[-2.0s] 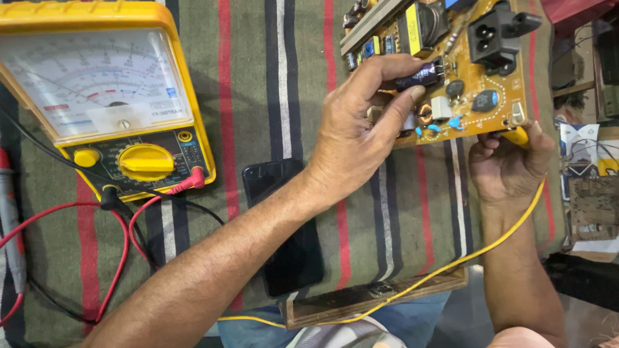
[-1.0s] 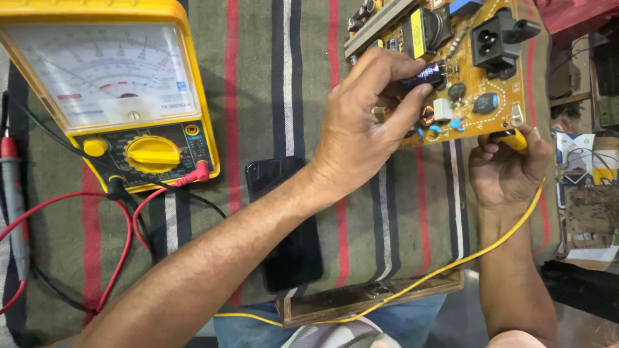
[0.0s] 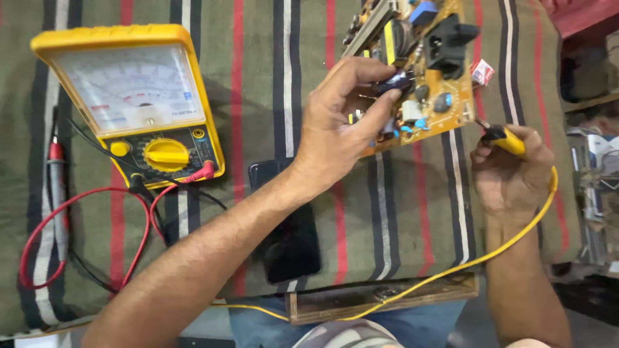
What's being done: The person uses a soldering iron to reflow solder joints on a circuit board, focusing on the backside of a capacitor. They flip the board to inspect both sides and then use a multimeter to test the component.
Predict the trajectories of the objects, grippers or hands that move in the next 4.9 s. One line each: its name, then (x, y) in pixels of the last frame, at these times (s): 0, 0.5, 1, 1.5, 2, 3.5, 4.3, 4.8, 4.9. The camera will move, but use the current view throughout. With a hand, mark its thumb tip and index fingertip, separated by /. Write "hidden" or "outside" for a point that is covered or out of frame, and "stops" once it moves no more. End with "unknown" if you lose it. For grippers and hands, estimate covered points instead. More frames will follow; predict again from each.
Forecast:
circuit board: (416, 72) (383, 53) (374, 57) (373, 58) (373, 60) (348, 62) (352, 66) stops
yellow soldering iron: (503, 138) (481, 140) (485, 144) (481, 143) (483, 145) (542, 179) (533, 176) stops
left hand: (394, 97)/(391, 78) (362, 95)/(360, 73) (351, 99)/(345, 85) (351, 99)/(346, 83) (352, 101)/(347, 81) (337, 109)/(312, 95) (350, 118)/(312, 92) stops
right hand: (540, 140)/(512, 134) (518, 142)/(492, 138) (514, 147)/(488, 144) (512, 147)/(487, 145) (513, 148)/(493, 142) (572, 193)/(549, 187) (563, 189)/(538, 184) stops

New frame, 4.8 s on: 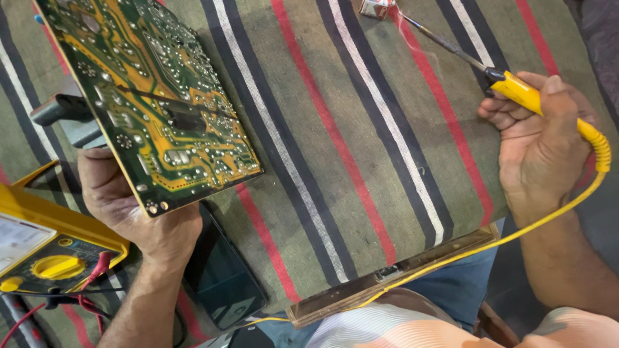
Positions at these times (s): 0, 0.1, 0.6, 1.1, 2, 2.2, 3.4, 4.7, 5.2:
circuit board: (155, 102) (156, 102) (159, 97) (176, 91) (174, 90) (174, 90) (202, 63) (194, 79) (205, 74)
yellow soldering iron: (511, 87) (509, 87) (516, 88) (407, 128) (366, 136) (366, 136) (412, 102) (468, 63) (467, 66)
left hand: (179, 167)/(131, 148) (180, 168)/(133, 149) (169, 153)/(135, 151) (174, 142)/(139, 125) (172, 140)/(148, 124) (171, 141)/(147, 125) (208, 121)/(186, 96) (216, 114)/(192, 94) (221, 108)/(204, 95)
right hand: (555, 94)/(521, 96) (553, 93)/(520, 96) (564, 97)/(530, 97) (453, 142)/(433, 131) (401, 141)/(377, 124) (400, 141)/(377, 124) (449, 100)/(421, 96) (502, 55)/(474, 51) (500, 61)/(472, 60)

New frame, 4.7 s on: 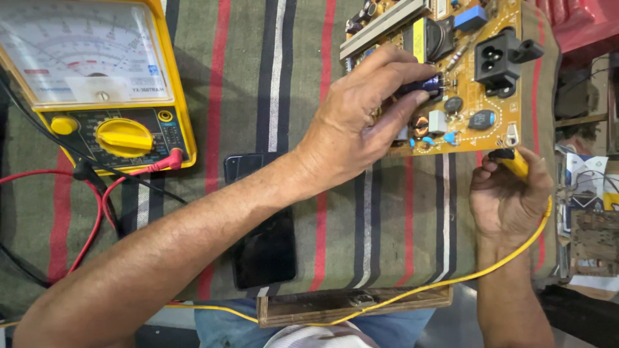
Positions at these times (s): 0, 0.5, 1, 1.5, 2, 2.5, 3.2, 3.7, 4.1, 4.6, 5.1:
circuit board: (440, 68) (441, 69) (444, 65) (443, 66) (446, 59) (391, 14) outside (389, 32) (385, 33) (379, 35) (380, 36)
yellow soldering iron: (515, 162) (514, 164) (514, 165) (510, 165) (508, 163) (501, 134) (457, 122) (447, 139) (447, 142) (433, 145) (436, 140)
left hand: (423, 99)/(427, 76) (422, 97)/(425, 81) (444, 151)/(428, 77) (425, 162)/(433, 75) (410, 149)/(434, 62) (348, 91)/(373, 16) (331, 43)/(345, 12) (332, 38)/(336, 2) (351, 43)/outside (345, 35)/outside (346, 38)/outside
right hand: (541, 167)/(523, 157) (538, 171)/(518, 162) (543, 170)/(521, 163) (543, 167)/(520, 160) (541, 166)/(516, 160) (535, 145)/(511, 132) (487, 135)/(480, 112) (469, 171)/(460, 136) (470, 161)/(473, 135) (457, 170)/(448, 142) (450, 163)/(450, 135)

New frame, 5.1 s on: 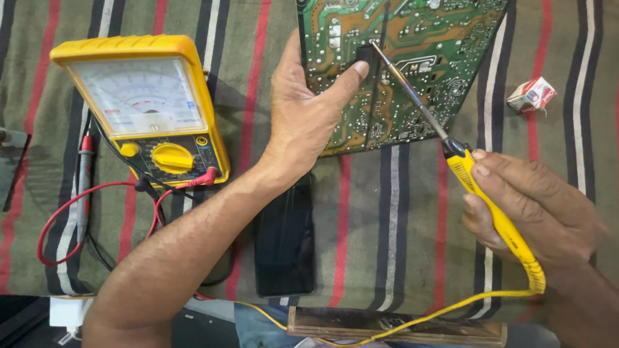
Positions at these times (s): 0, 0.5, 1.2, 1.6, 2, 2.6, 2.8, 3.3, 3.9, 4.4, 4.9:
circuit board: (397, 63) (397, 63) (400, 62) (400, 64) (401, 60) (393, 66) (394, 65) (394, 66) (403, 55) (459, 150) (465, 161)
yellow soldering iron: (462, 168) (462, 165) (462, 165) (458, 164) (467, 157) (472, 155) (467, 154) (467, 154) outside outside outside
left hand: (361, 67)/(344, 30) (362, 65)/(345, 36) (362, 66)/(348, 27) (363, 66)/(348, 30) (364, 65)/(347, 24) (360, 63)/(344, 34) (358, 64)/(344, 27) (359, 64)/(345, 30) (366, 67)/(346, 33) (420, 209)/(438, 211) (411, 210)/(428, 208)
right hand: (479, 194)/(479, 164) (476, 193)/(477, 159) (475, 184)/(480, 165) (475, 176)/(475, 161) (476, 172)/(485, 154) (493, 168)/(504, 149) (481, 165)/(489, 157) (477, 167)/(485, 159) (563, 181)/(581, 149) outside outside

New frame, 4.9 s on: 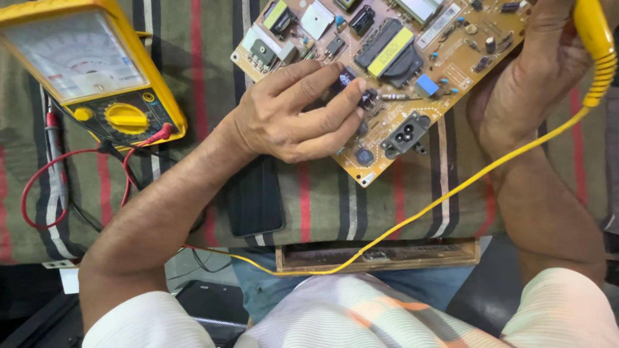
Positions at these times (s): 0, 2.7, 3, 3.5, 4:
circuit board: (382, 63) (395, 105) (396, 106) (396, 104) (381, 132)
left hand: (338, 114)/(347, 107) (359, 107)/(367, 104) (358, 109)/(366, 103) (358, 114)/(363, 109) (338, 166)/(340, 133)

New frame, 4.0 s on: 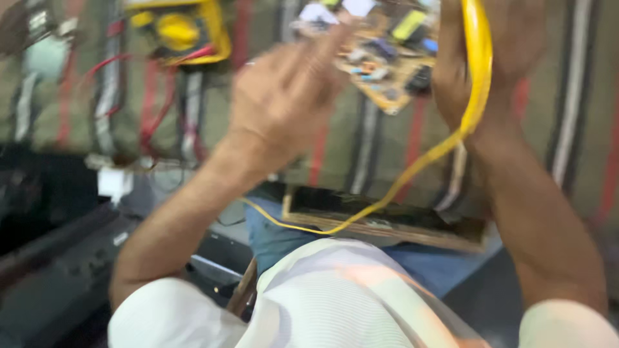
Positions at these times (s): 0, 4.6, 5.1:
red multimeter probe: (113, 48) (455, 8) (470, 18)
left hand: (340, 79)/(342, 32) outside outside

